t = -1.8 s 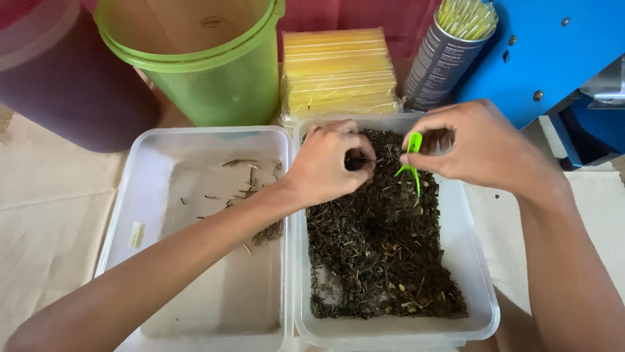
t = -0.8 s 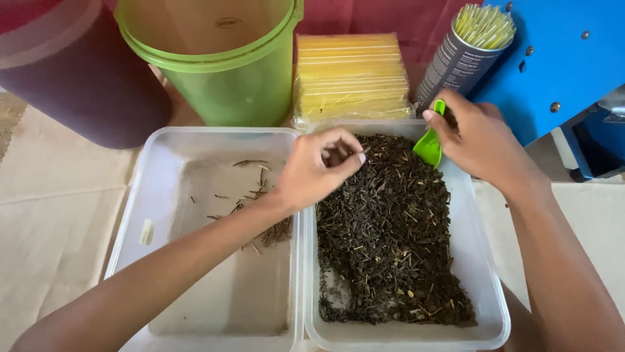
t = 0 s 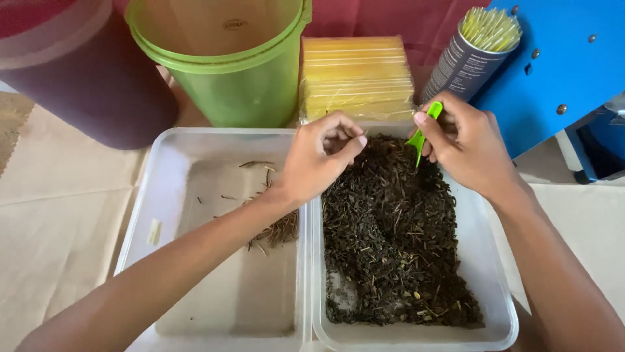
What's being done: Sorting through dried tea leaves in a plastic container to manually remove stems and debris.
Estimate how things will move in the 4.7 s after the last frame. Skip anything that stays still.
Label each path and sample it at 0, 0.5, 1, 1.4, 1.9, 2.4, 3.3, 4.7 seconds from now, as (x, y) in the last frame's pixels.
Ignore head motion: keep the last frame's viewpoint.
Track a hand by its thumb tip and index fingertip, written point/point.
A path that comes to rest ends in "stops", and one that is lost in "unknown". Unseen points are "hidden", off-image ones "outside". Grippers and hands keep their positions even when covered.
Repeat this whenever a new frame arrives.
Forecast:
small green plastic spoon: (421, 134) (409, 156) (394, 170) (363, 183) (370, 190) (390, 195) (366, 210) (359, 262)
left hand: (364, 144)/(364, 141) (359, 140)/(364, 137) (338, 120)/(340, 121) (334, 117)/(336, 129) (326, 116)/(328, 128) (311, 103)/(312, 116) (338, 124)/(341, 128) (323, 123)/(327, 127)
right hand: (416, 119)/(422, 128) (408, 156)/(403, 154) (400, 170)/(401, 158) (366, 193)/(369, 177) (360, 196)/(370, 180) (391, 162)/(400, 165) (377, 211)/(360, 210) (380, 254)/(363, 258)

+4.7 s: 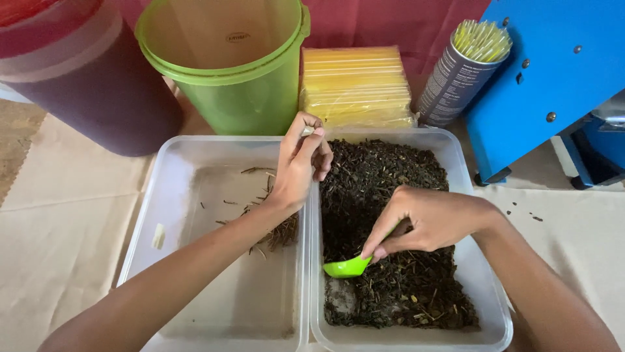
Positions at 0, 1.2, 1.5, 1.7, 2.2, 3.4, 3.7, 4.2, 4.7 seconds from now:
small green plastic spoon: (354, 264) (385, 185) (403, 166) (402, 152) (432, 133) (397, 170) (405, 156) (427, 148) (424, 184)
left hand: (320, 130)/(324, 135) (322, 133)/(322, 139) (329, 141)/(334, 149) (336, 144)/(337, 153) (346, 150)/(346, 155) (352, 157)/(354, 161) stops
right hand: (375, 257)/(359, 260) (396, 184)/(382, 177) (418, 173)/(402, 157) (422, 165)/(405, 143) (441, 123)/(450, 119) (380, 168)/(386, 178) (395, 153)/(391, 158) (427, 135)/(432, 141) (437, 193)/(418, 200)

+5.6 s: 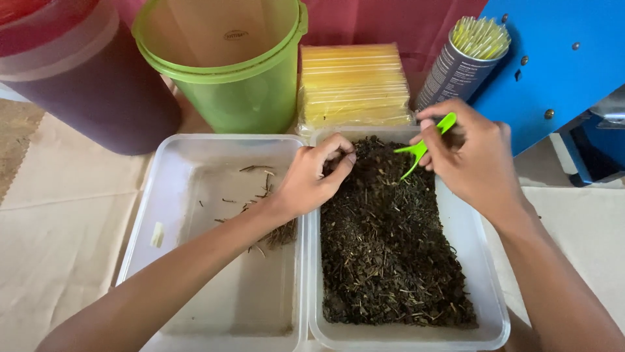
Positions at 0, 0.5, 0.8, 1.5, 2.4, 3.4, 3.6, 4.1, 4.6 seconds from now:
small green plastic spoon: (422, 147) (432, 174) (433, 231) (407, 169) (411, 174) stops
right hand: (419, 126)/(416, 120) (417, 155)/(421, 165) (409, 212)/(419, 220) (401, 153)/(392, 139) (399, 158)/(405, 152) (389, 176)/(361, 154) (394, 174)/(364, 146) (382, 175)/(373, 169) (369, 202)/(365, 183)

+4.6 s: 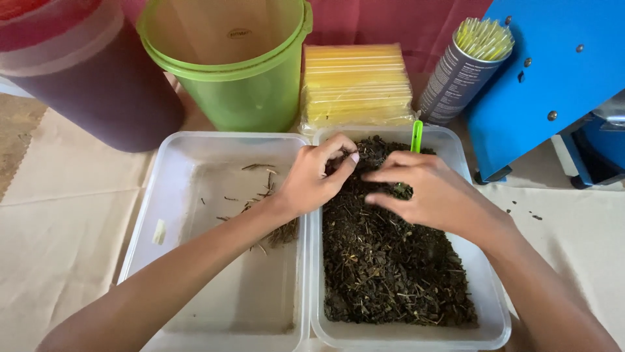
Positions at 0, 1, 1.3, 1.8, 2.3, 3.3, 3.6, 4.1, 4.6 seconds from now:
left hand: (355, 154)/(355, 158) (334, 132)/(340, 136) (334, 131)/(339, 136) (336, 136)/(341, 141) (338, 137)/(342, 143) (354, 147)/(353, 152) stops
right hand: (371, 199)/(367, 180) (348, 152)/(343, 149) (375, 162)/(367, 157) (383, 173)/(375, 173) (376, 198)/(364, 175) (365, 181)/(361, 178) (379, 153)/(380, 161) (383, 200)/(396, 180) (386, 173)/(381, 170)

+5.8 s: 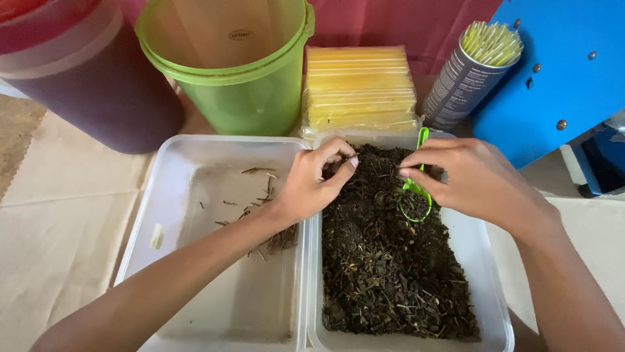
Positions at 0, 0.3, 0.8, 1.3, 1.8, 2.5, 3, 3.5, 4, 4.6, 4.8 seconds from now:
left hand: (354, 160)/(356, 163) (354, 159)/(356, 163) (354, 160)/(357, 163) (355, 159)/(356, 164) (355, 161)/(355, 166) (354, 161)/(356, 165) (354, 158)/(354, 162) (354, 161)/(356, 164) (354, 161)/(356, 163) (365, 171)/(366, 169) (366, 172)/(370, 168)
right hand: (406, 175)/(401, 170) (405, 179)/(401, 173) (388, 185)/(365, 164) (392, 166)/(387, 173) (411, 162)/(397, 150) (395, 175)/(384, 165) (395, 181)/(391, 179) (403, 168)/(389, 159) (397, 171)/(389, 157) (387, 172)/(374, 173) (385, 172)/(375, 172)

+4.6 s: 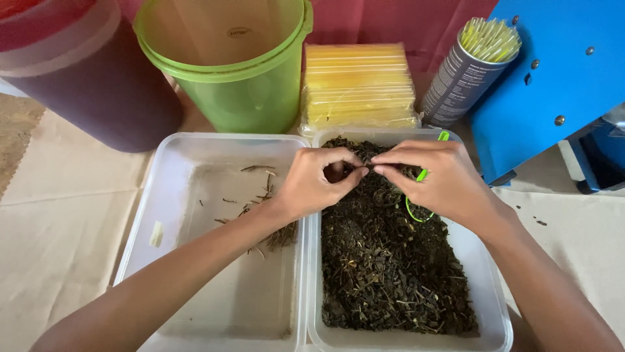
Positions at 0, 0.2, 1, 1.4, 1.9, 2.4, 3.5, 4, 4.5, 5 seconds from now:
right hand: (385, 167)/(373, 168) (383, 168)/(373, 168) (381, 169)/(375, 165) (385, 168)/(378, 166) (389, 160)/(380, 154) (383, 171)/(372, 168) (384, 173)/(373, 171) (386, 173)/(372, 174) stops

